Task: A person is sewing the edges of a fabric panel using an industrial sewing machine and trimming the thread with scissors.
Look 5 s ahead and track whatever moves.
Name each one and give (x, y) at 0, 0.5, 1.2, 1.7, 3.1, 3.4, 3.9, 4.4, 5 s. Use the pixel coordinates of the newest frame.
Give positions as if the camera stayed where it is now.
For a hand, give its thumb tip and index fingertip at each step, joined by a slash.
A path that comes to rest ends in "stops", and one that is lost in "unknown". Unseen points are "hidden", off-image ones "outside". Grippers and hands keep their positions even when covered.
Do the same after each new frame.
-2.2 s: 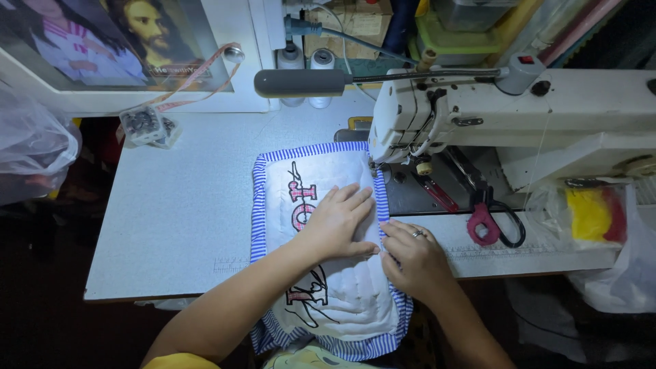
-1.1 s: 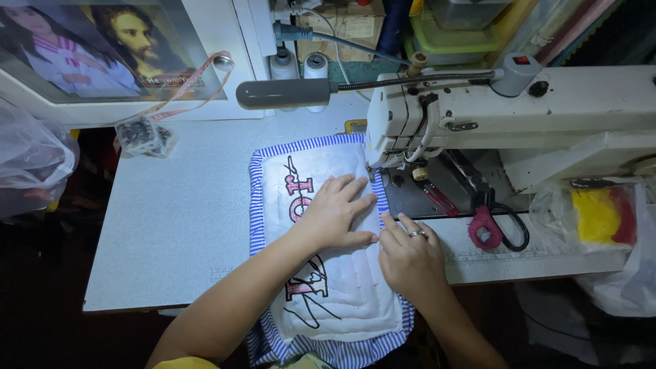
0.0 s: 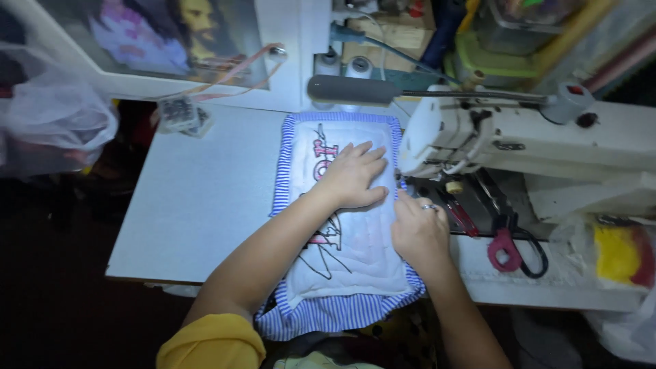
white quilted Dior fabric panel with blue striped border: (342, 213) (338, 210) stops
left hand: (386, 193)/(385, 164) (373, 190)/(367, 161) (378, 247)/(387, 216) (379, 258)/(394, 233) (390, 302)/(386, 292) (396, 290)/(388, 279) (389, 267)/(394, 268) (381, 269)/(386, 269) (387, 249)/(384, 246)
right hand: (401, 220)/(397, 210) (393, 221)/(395, 205) (399, 246)/(419, 219) (394, 259)/(412, 229) (402, 285)/(413, 254) (413, 285)/(411, 268) (413, 290)/(409, 290) (405, 239)/(411, 214) (403, 237)/(410, 215)

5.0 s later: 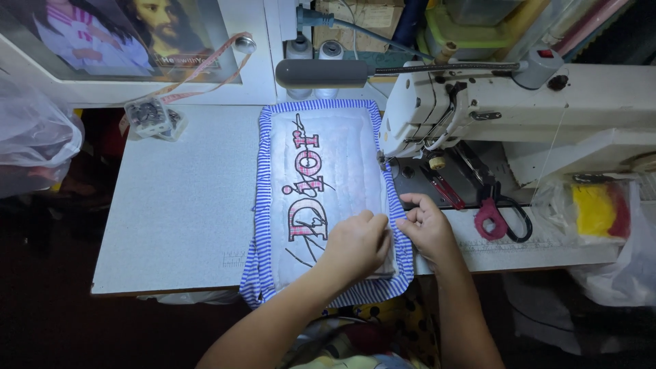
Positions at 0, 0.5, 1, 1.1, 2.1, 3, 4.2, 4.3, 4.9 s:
left hand: (385, 234)/(382, 230) (382, 220)/(378, 211) (381, 212)/(389, 203) (381, 208)/(390, 198) (391, 255)/(392, 223) (393, 249)/(394, 217) (380, 165)/(382, 140) (379, 163)/(383, 140) (393, 189)/(396, 135)
right hand: (400, 220)/(404, 197) (396, 231)/(400, 200) (400, 233)/(404, 198) (399, 232)/(406, 199) (400, 230)/(395, 214) (405, 237)/(409, 219) (404, 252)/(388, 230) (406, 252)/(388, 231) (395, 251)/(385, 229)

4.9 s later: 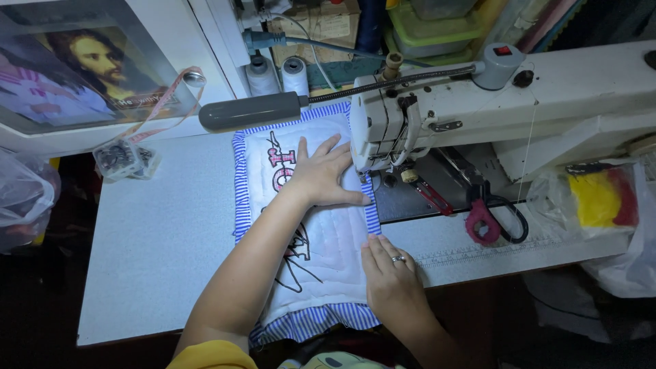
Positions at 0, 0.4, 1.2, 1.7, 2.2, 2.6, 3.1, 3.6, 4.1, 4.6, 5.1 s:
white quilted Dior fabric panel with blue striped border: (306, 212) (306, 211) (304, 193) (300, 190) (300, 191) (298, 185) (298, 181) (297, 174) (296, 176) (290, 180) (289, 187)
left hand: (366, 204)/(365, 146) (359, 198)/(362, 148) (340, 151)/(347, 128) (301, 132)/(300, 111) (294, 126)/(307, 114) (348, 195)/(345, 178) (357, 210)/(347, 174) (354, 199)/(343, 164) (266, 117)/(260, 100) (244, 113)/(254, 100) (222, 114)/(227, 94)
right hand: (376, 268)/(364, 246) (377, 266)/(364, 245) (373, 228)/(360, 211) (372, 222)/(359, 206) (373, 224)/(359, 208) (374, 226)/(363, 212) (373, 227)/(364, 218) (371, 215)/(363, 210) (369, 215)/(360, 204) (322, 266)/(316, 232) (324, 282)/(316, 257)

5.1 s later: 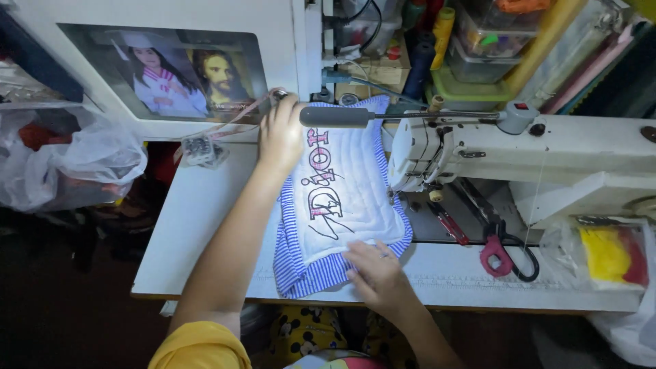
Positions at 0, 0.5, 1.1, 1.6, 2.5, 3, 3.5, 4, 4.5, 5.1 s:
left hand: (297, 123)/(305, 109) (385, 228)/(392, 226) (387, 235)/(396, 225) (382, 236)/(398, 227) (381, 239)/(398, 229) (385, 239)/(396, 217) (385, 245)/(401, 232) (386, 238)/(396, 219) (380, 242)/(403, 235) (390, 224)/(381, 203)
right hand: (353, 271)/(349, 250) (410, 242)/(415, 225) (410, 225)/(415, 217) (412, 226)/(406, 210) (409, 231)/(410, 210) (410, 233)/(410, 220) (407, 240)/(406, 233) (425, 243)/(422, 231) (406, 248)/(411, 224) (405, 248)/(400, 233)

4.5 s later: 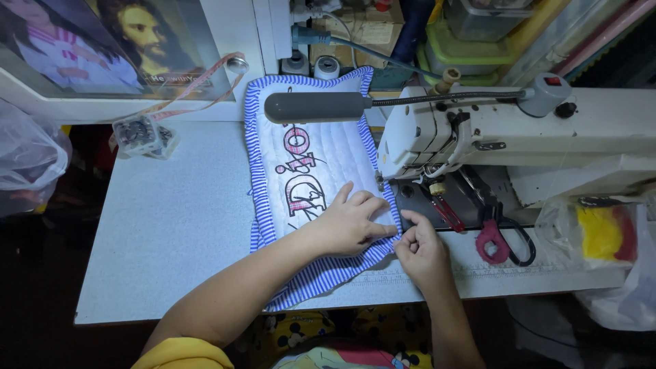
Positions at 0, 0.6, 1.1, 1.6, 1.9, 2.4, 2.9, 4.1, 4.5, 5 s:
white quilted Dior fabric panel with blue striped border: (318, 179) (317, 179) (317, 177) (320, 166) (319, 164) (320, 161) (320, 158) (318, 160) stops
left hand: (370, 240)/(395, 231) (381, 221)/(369, 197) (380, 232)/(378, 172) (379, 216)/(381, 169) (380, 212)/(377, 172) (379, 200)/(384, 169) (372, 180)/(377, 157) (362, 216)/(373, 204) (354, 220)/(370, 205) (358, 222)/(375, 202)
right hand: (399, 246)/(403, 217) (398, 247)/(391, 229) (403, 255)/(387, 230) (391, 244)/(380, 235) (388, 243)/(377, 231) (385, 242)/(378, 224) (385, 228)/(378, 212) (387, 222)/(382, 218) (399, 221)/(390, 216) (397, 219)/(384, 206)

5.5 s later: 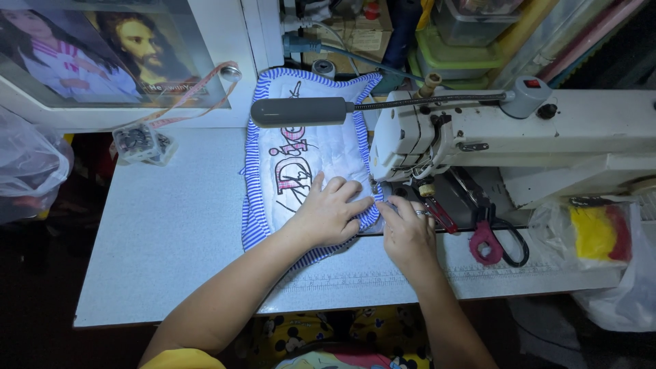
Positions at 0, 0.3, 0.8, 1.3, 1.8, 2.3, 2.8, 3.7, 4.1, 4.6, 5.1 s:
white quilted Dior fabric panel with blue striped border: (310, 162) (309, 164) (309, 165) (316, 169) (317, 182) (289, 225) (295, 245) (282, 254) stops
left hand: (355, 222)/(369, 202) (355, 221)/(370, 201) (355, 218)/(368, 195) (322, 115)/(333, 95) (308, 113)/(313, 112) (173, 213)/(170, 203) (177, 251)/(169, 242) (328, 238)/(320, 193) (362, 225)/(367, 204) (370, 231)/(375, 214) (373, 228)/(375, 213)
right hand: (389, 222)/(378, 208) (389, 221)/(377, 206) (389, 222)/(378, 204) (391, 221)/(381, 203) (391, 219)/(381, 202) (398, 213)/(390, 201) (397, 213)/(392, 203) (396, 289)/(407, 247) (402, 228)/(410, 212) (392, 214)/(399, 208) (383, 233)/(385, 209)

